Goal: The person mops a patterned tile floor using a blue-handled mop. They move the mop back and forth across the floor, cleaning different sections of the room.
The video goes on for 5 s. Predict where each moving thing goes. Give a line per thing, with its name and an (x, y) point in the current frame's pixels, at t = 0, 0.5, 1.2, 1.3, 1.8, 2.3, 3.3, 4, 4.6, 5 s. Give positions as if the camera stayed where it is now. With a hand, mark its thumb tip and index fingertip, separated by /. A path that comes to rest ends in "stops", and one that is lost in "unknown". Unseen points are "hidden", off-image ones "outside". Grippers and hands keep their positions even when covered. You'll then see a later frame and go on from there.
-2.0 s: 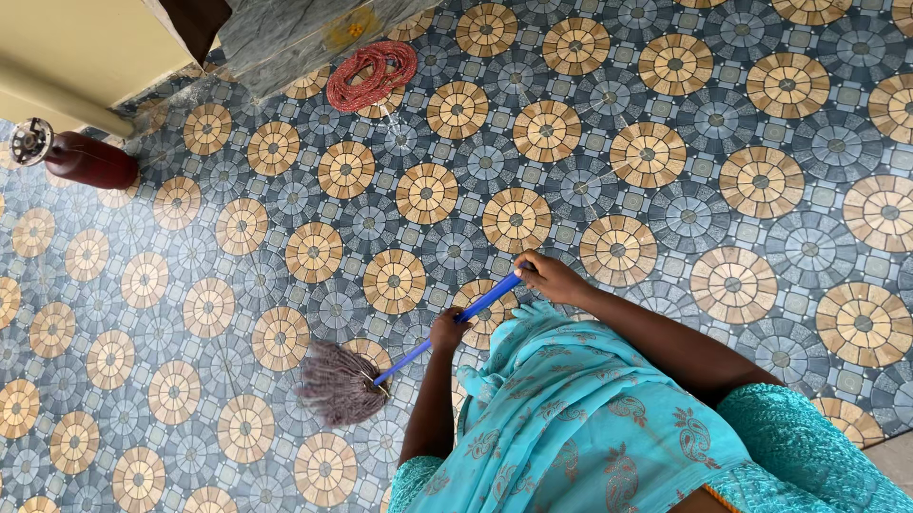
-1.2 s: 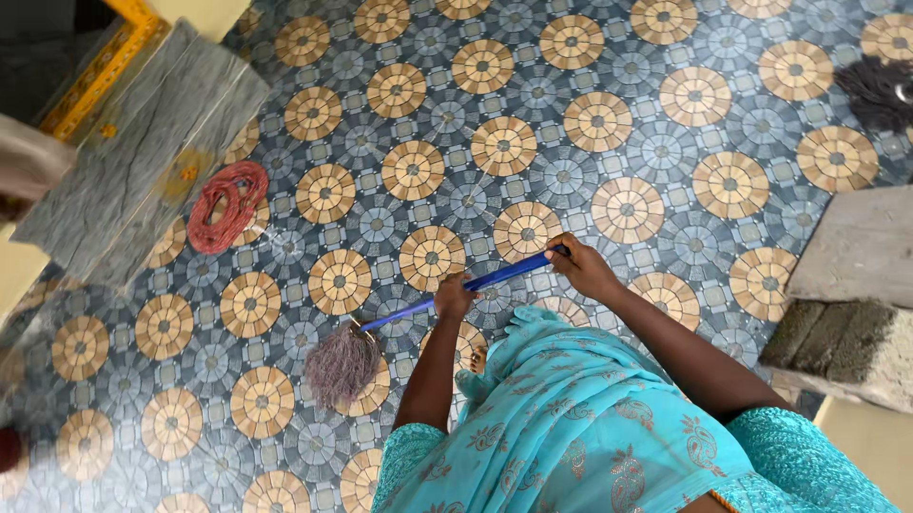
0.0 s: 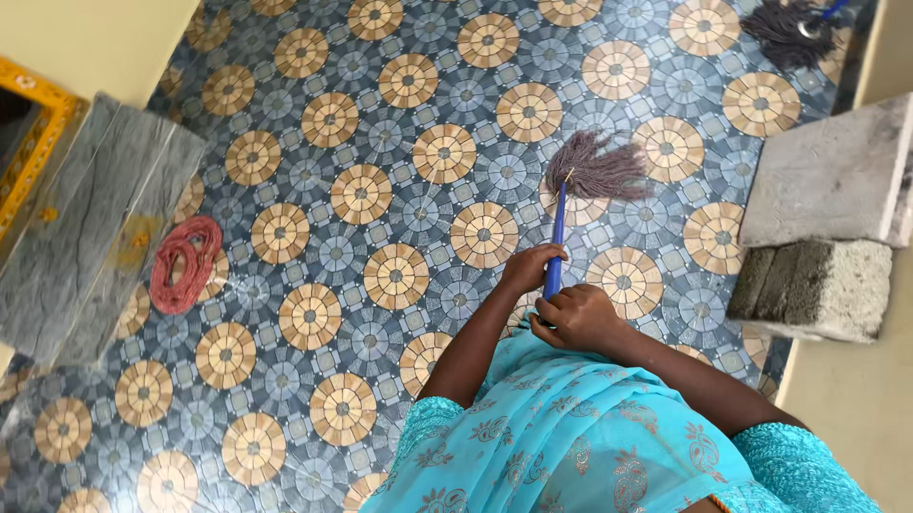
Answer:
blue-handled mop with grey-purple strings: (559, 222) (449, 274) (383, 428) (390, 440) (404, 391) (455, 267) (464, 322) (418, 471) (409, 400) (435, 307)
left hand: (552, 269)/(565, 257) (488, 303)/(486, 286) (441, 389)/(423, 381) (448, 391)/(427, 387) (475, 340)/(453, 338) (527, 274)/(509, 258) (501, 328)/(488, 311) (461, 401)/(447, 398) (473, 350)/(453, 345) (510, 290)/(495, 275)
right hand: (533, 317)/(549, 315) (492, 364)/(499, 351) (472, 389)/(460, 377) (473, 384)/(465, 374) (494, 328)/(484, 319) (549, 307)/(547, 293) (506, 362)/(498, 347) (462, 380)/(448, 367) (491, 339)/(480, 325) (550, 284)/(543, 266)

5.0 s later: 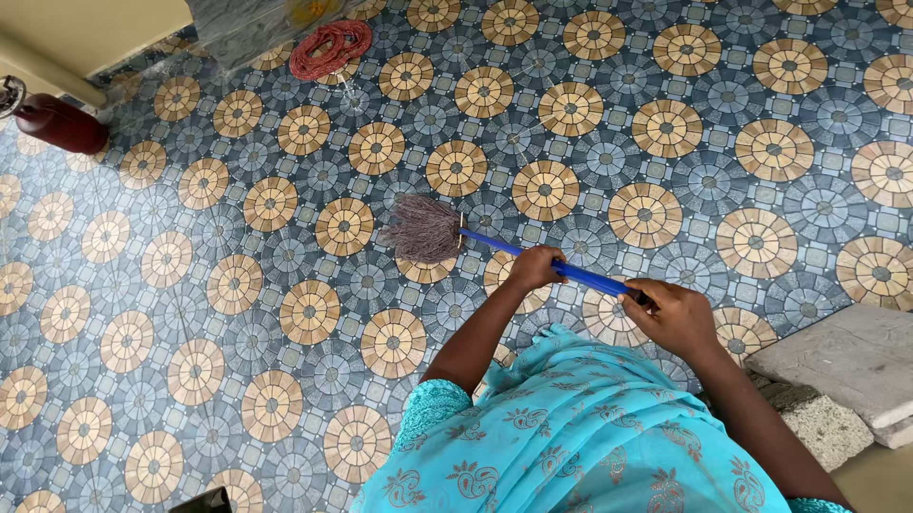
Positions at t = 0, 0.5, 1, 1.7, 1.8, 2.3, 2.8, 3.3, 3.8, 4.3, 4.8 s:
blue-handled mop with grey-purple strings: (502, 247) (595, 238) (551, 239) (406, 289) (399, 305) (403, 323) (452, 226) (594, 182) (701, 253) (663, 198) (599, 118)
left hand: (568, 285)/(565, 264) (611, 286)/(623, 268) (564, 279)/(570, 259) (456, 305)/(451, 289) (454, 310)/(445, 296) (469, 308)/(456, 294) (506, 251)/(508, 236) (589, 239)/(609, 232) (650, 289)/(668, 280) (623, 228)/(646, 227) (581, 181)/(598, 170)
right hand: (623, 301)/(629, 283) (611, 317)/(617, 304) (562, 316)/(568, 302) (508, 323)/(497, 301) (507, 317)/(498, 296) (524, 281)/(521, 266) (576, 266)/(581, 255) (599, 302)/(614, 280) (598, 280)/(610, 267) (569, 215)/(582, 215) (549, 203)/(565, 192)

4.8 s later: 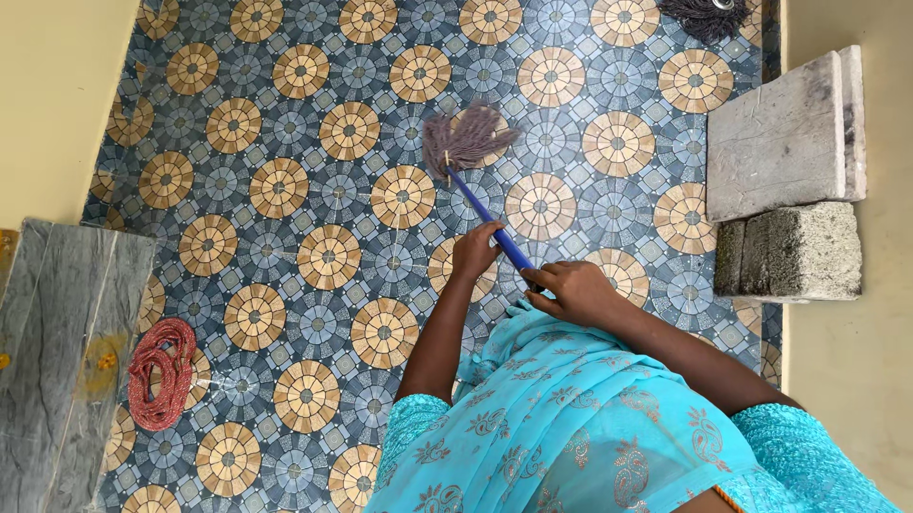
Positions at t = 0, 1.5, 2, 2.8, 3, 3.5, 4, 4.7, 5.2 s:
blue-handled mop with grey-purple strings: (474, 201) (581, 159) (679, 186) (480, 194) (433, 226) (409, 281) (483, 205) (641, 169) (575, 182)
left hand: (501, 245)/(502, 226) (620, 218)/(622, 197) (668, 236)/(682, 222) (517, 233)/(516, 215) (483, 251)/(479, 234) (485, 272)/(460, 265) (565, 228)/(540, 209) (646, 229)/(654, 210) (577, 228)/(586, 213)
right hand: (528, 296)/(526, 276) (663, 268)/(672, 252) (665, 272)/(671, 257) (554, 275)/(553, 255) (538, 283)/(532, 261) (543, 258)/(529, 240) (629, 235)/(632, 215) (671, 264)/(680, 247) (582, 274)/(589, 258)

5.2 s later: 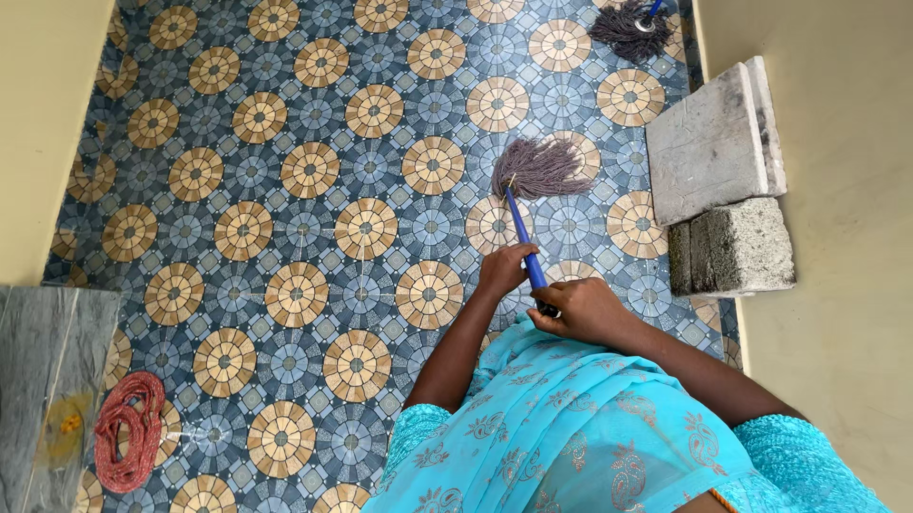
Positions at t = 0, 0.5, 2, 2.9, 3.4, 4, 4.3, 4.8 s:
blue-handled mop with grey-purple strings: (519, 225) (390, 276) (518, 191) (516, 216) (386, 257) (347, 341) (364, 318) (442, 211)
left hand: (530, 266)/(536, 252) (441, 294)/(433, 285) (554, 240)/(561, 227) (523, 254)/(530, 240) (434, 284)/(430, 268) (429, 319)/(406, 307) (448, 301)/(425, 286) (515, 248)/(506, 224)
right hand: (531, 316)/(537, 300) (478, 331)/(470, 308) (586, 292)/(595, 273) (507, 292)/(518, 282) (464, 312)/(457, 292) (468, 298)/(450, 289) (493, 280)/(477, 271) (571, 263)/(557, 247)

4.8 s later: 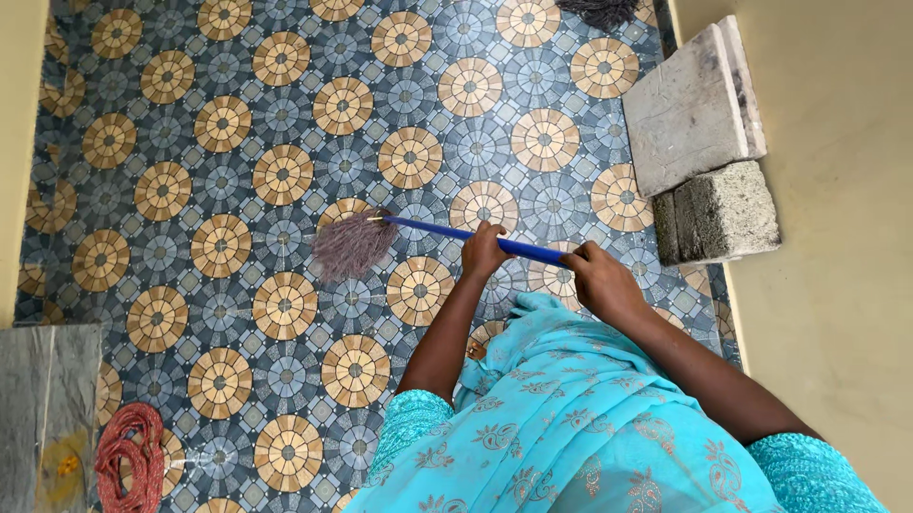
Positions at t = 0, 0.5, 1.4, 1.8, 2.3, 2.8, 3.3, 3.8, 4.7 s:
blue-handled mop with grey-purple strings: (439, 229) (551, 192) (476, 219) (377, 288) (365, 362) (449, 261) (576, 201) (564, 225) (342, 331)
left hand: (516, 258)/(504, 234) (578, 243)/(587, 233) (500, 253)/(501, 247) (426, 300)/(427, 282) (446, 323)/(423, 313) (536, 263)/(519, 247) (613, 253)/(618, 236) (576, 262)/(582, 250) (418, 318)/(404, 307)
right hand: (580, 274)/(564, 259) (587, 304)/(590, 290) (509, 316)/(506, 300) (487, 330)/(470, 315) (492, 304)/(474, 294) (594, 263)/(589, 249) (632, 288)/(641, 278) (557, 285)/(570, 281) (453, 320)/(445, 304)

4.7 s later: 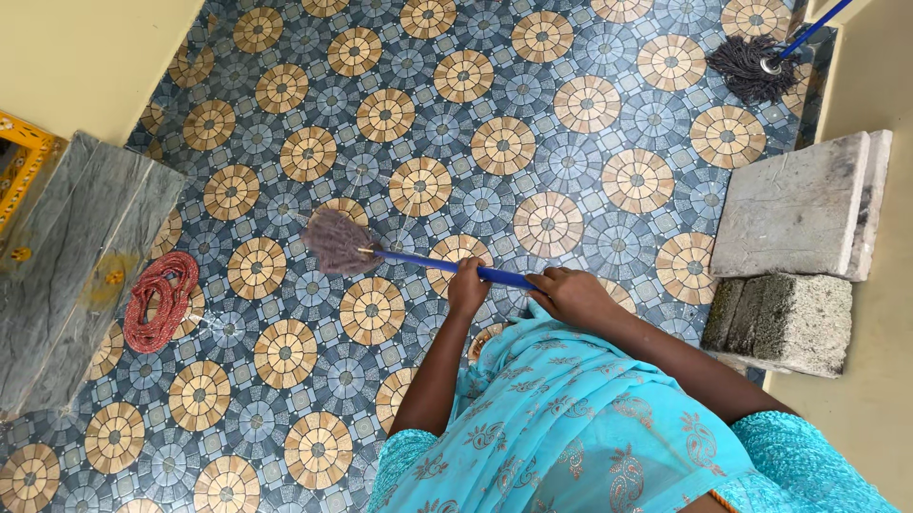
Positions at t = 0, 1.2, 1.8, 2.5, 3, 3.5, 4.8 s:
blue-handled mop with grey-purple strings: (424, 262) (734, 212) (677, 199) (452, 241) (471, 240) (613, 177) (572, 191)
left hand: (491, 279)/(483, 264) (706, 285)/(724, 279) (663, 259)/(678, 248) (509, 259)/(509, 243) (537, 251)/(531, 232) (652, 232)/(666, 222) (585, 240)/(588, 233)
right hand: (530, 296)/(529, 278) (714, 332)/(722, 319) (662, 301)/(667, 287) (565, 286)/(559, 264) (610, 250)/(608, 232) (704, 294)/(719, 281) (593, 268)/(610, 270)

